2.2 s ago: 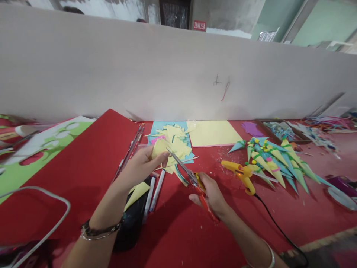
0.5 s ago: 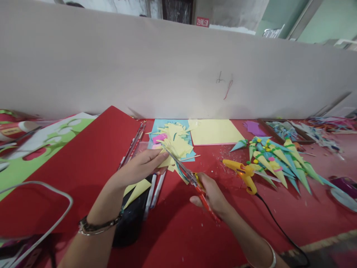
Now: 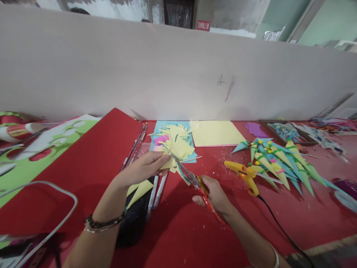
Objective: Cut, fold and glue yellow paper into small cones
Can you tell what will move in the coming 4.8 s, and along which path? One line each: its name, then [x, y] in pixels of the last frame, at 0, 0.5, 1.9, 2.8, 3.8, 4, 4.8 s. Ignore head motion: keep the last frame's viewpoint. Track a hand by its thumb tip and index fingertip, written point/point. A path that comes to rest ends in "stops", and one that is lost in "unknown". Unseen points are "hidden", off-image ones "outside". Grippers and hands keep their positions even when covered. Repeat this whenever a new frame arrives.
yellow paper cone: [164, 160] [165, 154] [165, 149] [177, 189] [178, 189] [177, 190] [170, 192]
left hand: [172, 156]/[164, 173] [174, 156]/[172, 158] [163, 130]/[167, 133] [193, 188]/[180, 159] [186, 198]/[187, 196] [185, 197]/[187, 198] [179, 198]/[180, 204]
right hand: [188, 199]/[200, 191] [188, 196]/[200, 191] [194, 183]/[203, 186] [196, 181]/[196, 174] [179, 210]/[182, 223] [179, 208]/[183, 223] [179, 207]/[180, 222]

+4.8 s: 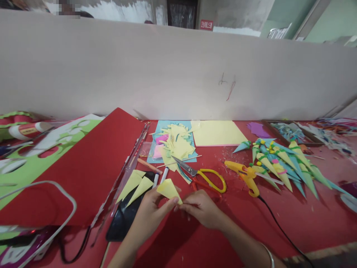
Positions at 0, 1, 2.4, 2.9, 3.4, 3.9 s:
yellow paper cone: [170, 191] [168, 190] [167, 202] [173, 199] [176, 193] [172, 194]
left hand: [178, 196]/[179, 202] [175, 192]/[172, 184] [169, 204]/[174, 197] [172, 201]/[174, 185] [176, 194]/[178, 183] [173, 195]/[174, 180]
right hand: [178, 205]/[178, 220] [178, 202]/[185, 213] [177, 207]/[177, 207] [177, 204]/[181, 212] [183, 199]/[176, 190] [183, 195]/[177, 198]

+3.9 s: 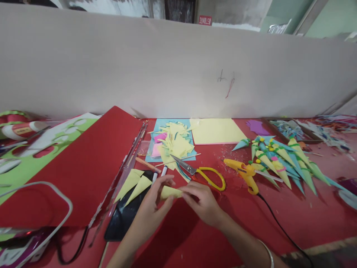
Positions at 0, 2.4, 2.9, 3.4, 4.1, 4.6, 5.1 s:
yellow paper cone: [170, 193] [143, 185] stops
left hand: [172, 194]/[173, 179] [145, 187]/[139, 171] [145, 188]/[140, 172] stops
right hand: [181, 194]/[176, 197] [204, 159]/[207, 161] [197, 137]/[200, 134] [195, 138]/[198, 135] [212, 129]/[215, 127] [214, 131]/[218, 128] [216, 123]/[220, 122]

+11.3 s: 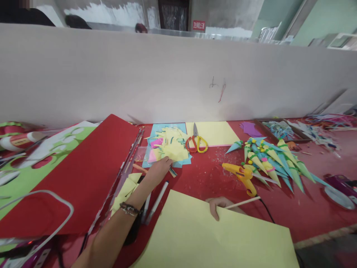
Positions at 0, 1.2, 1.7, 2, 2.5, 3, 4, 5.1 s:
large yellow paper sheet: hidden hidden [220, 243] [224, 243] [205, 238] [198, 241] [192, 205] [191, 204]
thin wooden stick: hidden hidden [235, 195] [251, 199] [236, 202] [228, 209] [230, 225] [231, 235]
left hand: [174, 169]/[174, 163] [158, 199]/[165, 191] [158, 201]/[160, 210] [160, 222]/[160, 234] [161, 223]/[160, 234] unknown

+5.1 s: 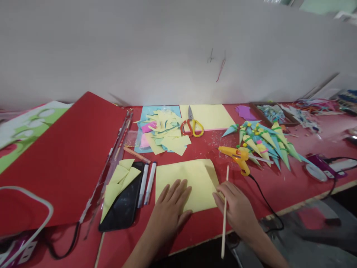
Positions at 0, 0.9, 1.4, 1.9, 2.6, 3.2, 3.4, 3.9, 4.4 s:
large yellow paper sheet: [187, 186] [187, 187] [191, 186] [188, 184] [185, 200] [185, 193] [179, 189] [167, 212] [170, 219]
right hand: [215, 190]/[216, 194] [162, 131]/[162, 126] [167, 159]/[164, 156] [185, 169]/[184, 159] [184, 170]/[188, 175] [201, 167]/[204, 154] [204, 168]/[205, 158] [196, 176]/[200, 185] [191, 178]/[210, 186]

